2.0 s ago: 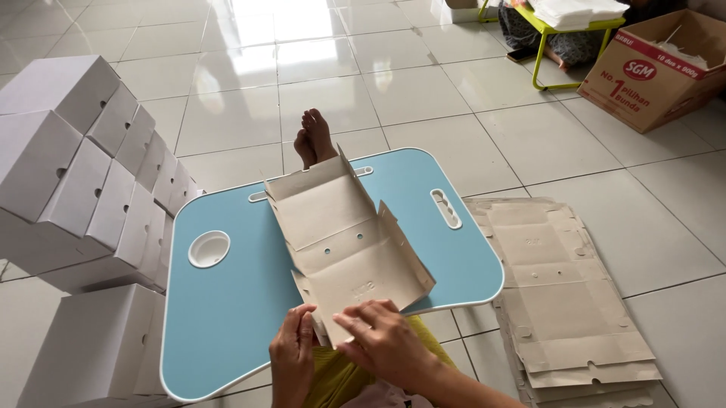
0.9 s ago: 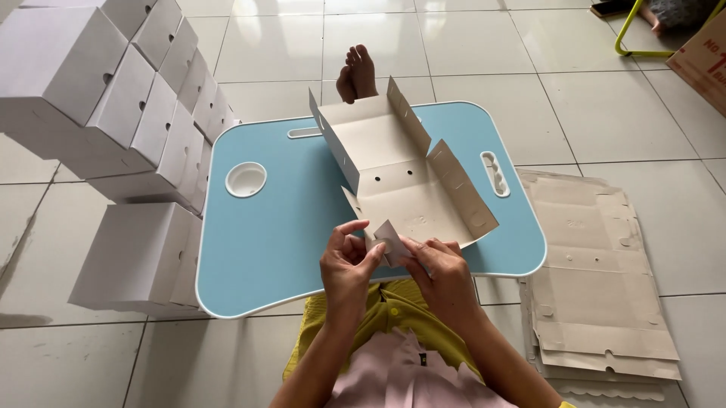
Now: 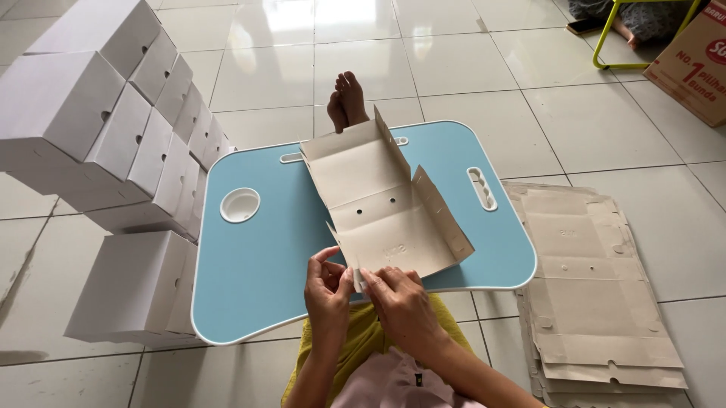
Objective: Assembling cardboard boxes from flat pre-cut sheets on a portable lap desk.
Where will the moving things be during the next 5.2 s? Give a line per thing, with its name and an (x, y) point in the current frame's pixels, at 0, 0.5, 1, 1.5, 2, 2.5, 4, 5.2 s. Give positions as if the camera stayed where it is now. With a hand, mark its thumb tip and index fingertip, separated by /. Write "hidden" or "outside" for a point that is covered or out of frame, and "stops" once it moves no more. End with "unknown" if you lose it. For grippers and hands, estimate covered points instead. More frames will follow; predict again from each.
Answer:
white cardboard box with brown interior: (380, 213) (378, 213) (367, 215) (361, 212) (360, 205) (357, 212) stops
left hand: (350, 272)/(338, 249) (345, 271)/(331, 250) (331, 273)/(319, 232) (419, 178)/(412, 162) (390, 173)/(400, 164) (406, 211)/(412, 201) (403, 214)/(406, 207) (409, 208)/(405, 205)
right hand: (367, 287)/(362, 268) (356, 301)/(347, 282) (441, 202)/(439, 203) (418, 211)/(415, 209) (431, 211)/(427, 191) (426, 210)/(426, 190) (422, 207)/(428, 202) (414, 204)/(423, 191)

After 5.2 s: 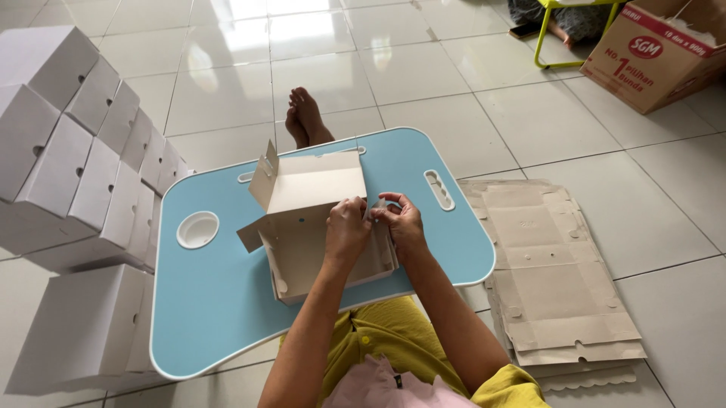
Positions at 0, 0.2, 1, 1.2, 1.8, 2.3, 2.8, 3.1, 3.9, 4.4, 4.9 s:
white cardboard box with brown interior: (320, 224) (316, 223) (314, 217) (313, 217) (329, 219) (346, 211) (344, 212) (343, 214) (353, 218) stops
left hand: (369, 216)/(364, 213) (363, 220)/(365, 210) (364, 224)/(367, 213) (370, 226)/(370, 213) (284, 254)/(253, 248) (302, 239)/(288, 245) (294, 253)/(294, 259) (291, 258)/(291, 256) (301, 263)/(290, 259) (307, 262)/(314, 256) (307, 262)/(305, 261)
right hand: (373, 212)/(381, 198) (372, 208)/(378, 199) (370, 203)/(365, 197) (368, 205)/(364, 195) (381, 198)/(380, 186) (271, 239)/(268, 233) (263, 229)/(276, 225) (279, 224)/(281, 218) (312, 216)/(293, 204) (311, 215)/(298, 215) (314, 227)/(305, 231)

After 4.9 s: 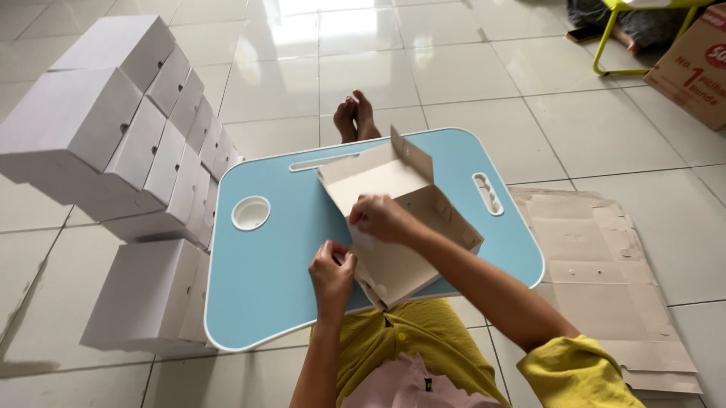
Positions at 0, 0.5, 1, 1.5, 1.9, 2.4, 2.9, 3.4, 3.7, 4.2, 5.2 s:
white cardboard box with brown interior: (395, 215) (397, 221) (392, 218) (389, 219) (384, 220) (379, 226) (381, 225) (376, 227) (378, 223) (370, 217) (360, 231)
left hand: (349, 260)/(347, 258) (348, 257)/(337, 242) (350, 256)/(339, 241) (343, 252)/(326, 245) (337, 246)/(341, 254) (341, 235)/(307, 213) (342, 234)/(316, 200) (318, 188)/(307, 181) (332, 187)/(322, 174) (319, 193)/(309, 185) (332, 255)/(323, 246)
right hand: (359, 226)/(350, 229) (372, 257)/(357, 236) (374, 261)/(357, 243) (361, 262)/(354, 249) (353, 269)/(346, 260) (455, 168)/(448, 168) (415, 206)/(416, 177) (417, 199)/(406, 182) (420, 193)/(411, 183) (490, 153)/(506, 135) (403, 247)/(424, 187)

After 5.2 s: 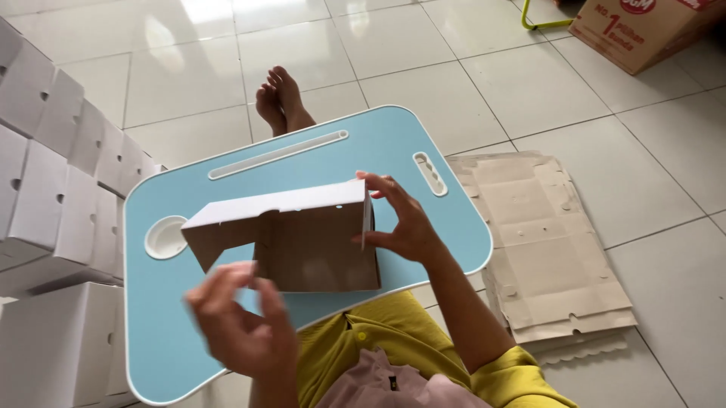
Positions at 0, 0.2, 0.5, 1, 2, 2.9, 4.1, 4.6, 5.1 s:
white cardboard box with brown interior: (301, 238) (302, 248) (306, 243) (300, 252) (291, 246) (291, 244) (291, 250) (285, 251) (286, 246)
left hand: (266, 276)/(252, 270) (365, 275)/(344, 256) (357, 264)/(354, 260) (360, 240)/(361, 240) (352, 231)/(352, 229) (347, 227)/(347, 224) (361, 232)/(359, 224) (358, 229)/(356, 221) (361, 236)/(358, 217)
right hand: (352, 245)/(362, 179) (359, 264)/(363, 211) (366, 261)/(371, 208) (370, 232)/(363, 222) (366, 219)/(358, 216) (358, 220)/(355, 214) (360, 230)/(361, 223) (363, 227)/(362, 220) (354, 231)/(354, 206)

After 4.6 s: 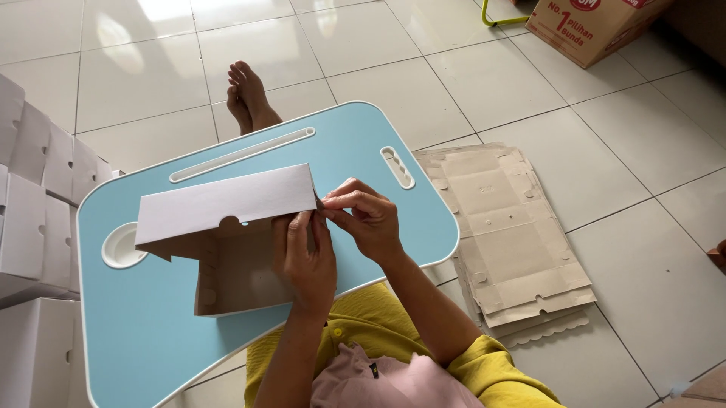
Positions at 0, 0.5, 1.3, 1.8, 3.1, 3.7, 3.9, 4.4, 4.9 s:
white cardboard box with brown interior: (243, 240) (242, 235) (292, 226) (306, 216) (302, 208) (308, 199) (307, 202) (287, 221) (289, 226)
left hand: (319, 214)/(316, 206) (322, 221)/(317, 201) (258, 249)/(194, 217) (274, 247)/(216, 219) (247, 232)/(240, 235) (242, 234)/(234, 230) (248, 234)/(242, 235) (240, 224)/(191, 192) (215, 224)/(190, 193)
right hand: (325, 213)/(322, 205) (314, 216)/(313, 190) (350, 174)/(347, 148) (253, 261)/(256, 234) (261, 236)/(254, 238) (268, 225)/(262, 218) (259, 228)/(252, 215) (324, 233)/(311, 223) (333, 216)/(333, 195)

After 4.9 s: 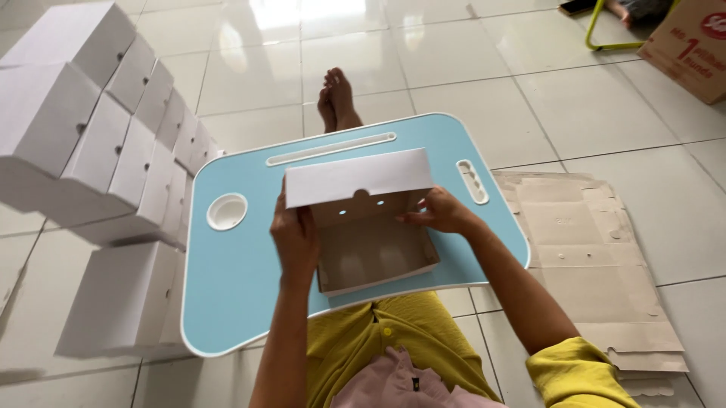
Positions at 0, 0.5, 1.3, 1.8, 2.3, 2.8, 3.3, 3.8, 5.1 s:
white cardboard box with brown interior: (363, 221) (356, 215) (367, 239) (361, 229) (357, 232) (362, 234) (317, 244) (61, 340) (106, 285)
left hand: (302, 208)/(289, 178) (299, 222)/(294, 224) (273, 219)/(273, 183) (360, 259)/(353, 228) (353, 259)/(328, 226) (321, 258)/(301, 232) (289, 286)/(261, 257) outside (105, 331)/(63, 361)
right hand: (401, 219)/(403, 201) (406, 191)/(407, 193) (422, 189)/(404, 166) (372, 247)/(366, 213) (380, 231)/(385, 200) (409, 232)/(415, 205) (370, 226)/(365, 208) (240, 265)/(227, 248) (251, 270)/(242, 266)

